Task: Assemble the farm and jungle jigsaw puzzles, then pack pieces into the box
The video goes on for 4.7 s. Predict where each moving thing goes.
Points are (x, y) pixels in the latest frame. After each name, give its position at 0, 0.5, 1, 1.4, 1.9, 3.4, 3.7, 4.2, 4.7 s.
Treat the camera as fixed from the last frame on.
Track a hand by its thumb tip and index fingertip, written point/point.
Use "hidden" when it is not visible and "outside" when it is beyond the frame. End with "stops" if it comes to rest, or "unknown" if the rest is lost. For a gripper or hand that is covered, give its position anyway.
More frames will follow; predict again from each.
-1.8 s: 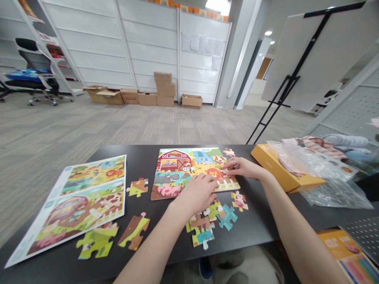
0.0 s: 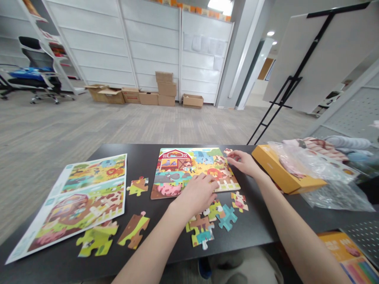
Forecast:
pale blue corner puzzle piece: hidden hidden hidden hidden (247, 163) (236, 155) (224, 149) (218, 148) (216, 149)
right hand: (227, 161)/(228, 160) (227, 163)/(224, 159) (228, 165)/(222, 165) (229, 167)/(221, 169) unknown

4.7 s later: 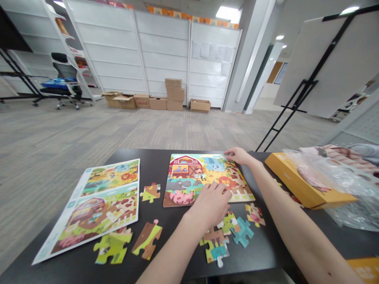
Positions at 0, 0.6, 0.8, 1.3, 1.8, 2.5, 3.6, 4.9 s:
plain mint blue puzzle piece: (273, 187) (273, 187) (273, 187) (273, 187) (270, 188) (269, 187) (207, 179) (197, 204)
left hand: (229, 205)/(230, 198) (230, 206)/(230, 198) (230, 206)/(230, 198) (227, 202)/(229, 198) (227, 203)/(229, 197) (222, 201)/(225, 196) (200, 181)/(200, 178) (198, 193)/(203, 194)
right hand: (227, 157)/(224, 156) (225, 160)/(223, 155) (226, 160)/(223, 154) (268, 178)/(268, 174) (274, 193)/(265, 180) (272, 189)/(271, 182) (214, 172)/(210, 169) (222, 170)/(222, 172)

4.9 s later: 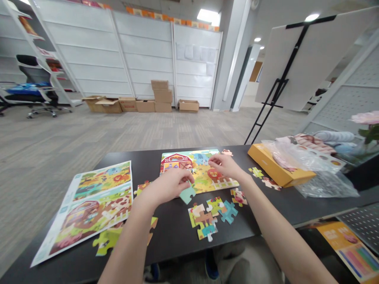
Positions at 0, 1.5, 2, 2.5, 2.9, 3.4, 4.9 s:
plain mint blue puzzle piece: (188, 194) (175, 226) stops
brown-spotted cow puzzle piece: (272, 184) (264, 185) (232, 168) (209, 171) (215, 171) stops
left hand: (188, 184)/(193, 185) (180, 216)/(184, 211) (190, 187)/(192, 187) (202, 177)/(204, 167) (207, 177)/(211, 167) (204, 172)/(209, 163) (204, 175)/(203, 175)
right hand: (209, 163)/(209, 165) (266, 193)/(262, 184) (237, 167)/(235, 164) (209, 169)/(208, 167) (211, 166)/(210, 163) (212, 164)/(211, 161) (221, 162)/(221, 165)

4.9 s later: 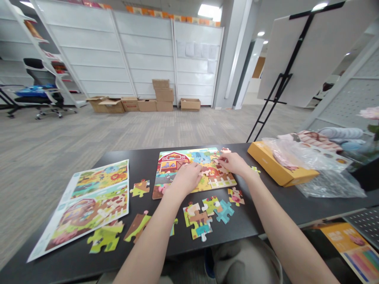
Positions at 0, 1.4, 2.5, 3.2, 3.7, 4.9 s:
brown-spotted cow puzzle piece: (210, 170) (208, 170) (209, 168) (216, 155) (200, 164) (188, 160)
pink and green puzzle piece: (236, 196) (236, 196) (243, 198) (202, 166) (187, 163) (176, 159)
left hand: (201, 174)/(201, 173) (231, 204)/(229, 199) (240, 202)/(238, 196) (210, 168)/(203, 160) (197, 163)/(195, 164) (182, 161)/(181, 157)
right hand: (219, 161)/(219, 164) (219, 159)/(220, 162) (208, 172)/(208, 167) (221, 151)/(219, 147) (207, 161)/(205, 158) (221, 156)/(219, 157)

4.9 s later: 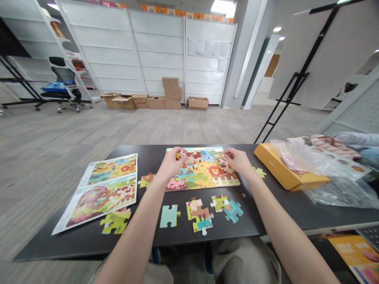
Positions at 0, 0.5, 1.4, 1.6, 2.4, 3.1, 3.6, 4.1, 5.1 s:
brown-spotted cow puzzle piece: (193, 157) (211, 162) (214, 163) (213, 163) stops
pink and green puzzle piece: (182, 155) (203, 155) (207, 158) (205, 162) (200, 162) (200, 162) (200, 162) (199, 162) hidden
lime green puzzle piece: (260, 173) (260, 173) (260, 173) (260, 173) (260, 173) (260, 173) (260, 173) (260, 173) (251, 169)
left hand: (187, 157)/(186, 154) (206, 159)/(205, 154) (207, 160)/(209, 160) (205, 159)/(209, 159) (202, 165)/(200, 162) (202, 164)/(199, 163) (202, 164)/(199, 161) (199, 162)/(199, 158) (196, 156)/(198, 154)
right hand: (225, 155)/(224, 156) (225, 159)/(223, 161) (222, 164)/(220, 165) (222, 164)/(220, 166) (221, 163)/(221, 166) (222, 163)/(220, 165) (220, 163)/(220, 165) (247, 160)/(248, 160) (248, 171)/(252, 167)

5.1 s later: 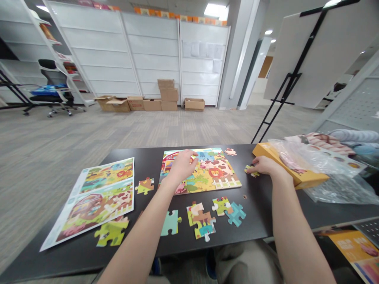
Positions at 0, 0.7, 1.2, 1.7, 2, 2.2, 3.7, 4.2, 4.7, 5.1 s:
plain mint blue puzzle piece: (171, 223) (171, 223) (171, 223) (171, 223) (171, 223) (171, 223) (171, 223) (171, 223) (173, 225) (174, 193)
lime green puzzle piece: (252, 170) (246, 163) (213, 151) (201, 155) (202, 157) (201, 157) (201, 157) (201, 157) (201, 157) hidden
left hand: (196, 158)/(198, 156) (194, 157)/(196, 156) (193, 166)/(196, 166) (194, 168)/(196, 168) (194, 169)/(196, 168) (194, 169)/(195, 167) (199, 168)/(197, 162) (170, 215)/(171, 201) (162, 242)/(172, 213) (166, 202)/(173, 188)
right hand: (248, 171)/(252, 167) (246, 159)/(245, 157) (213, 151)/(216, 148) (203, 154)/(203, 152) (202, 156)/(202, 153) (203, 157)/(202, 155) (224, 144)/(224, 142) (212, 143)/(213, 138) (202, 151)/(203, 144) (176, 192)/(170, 183)

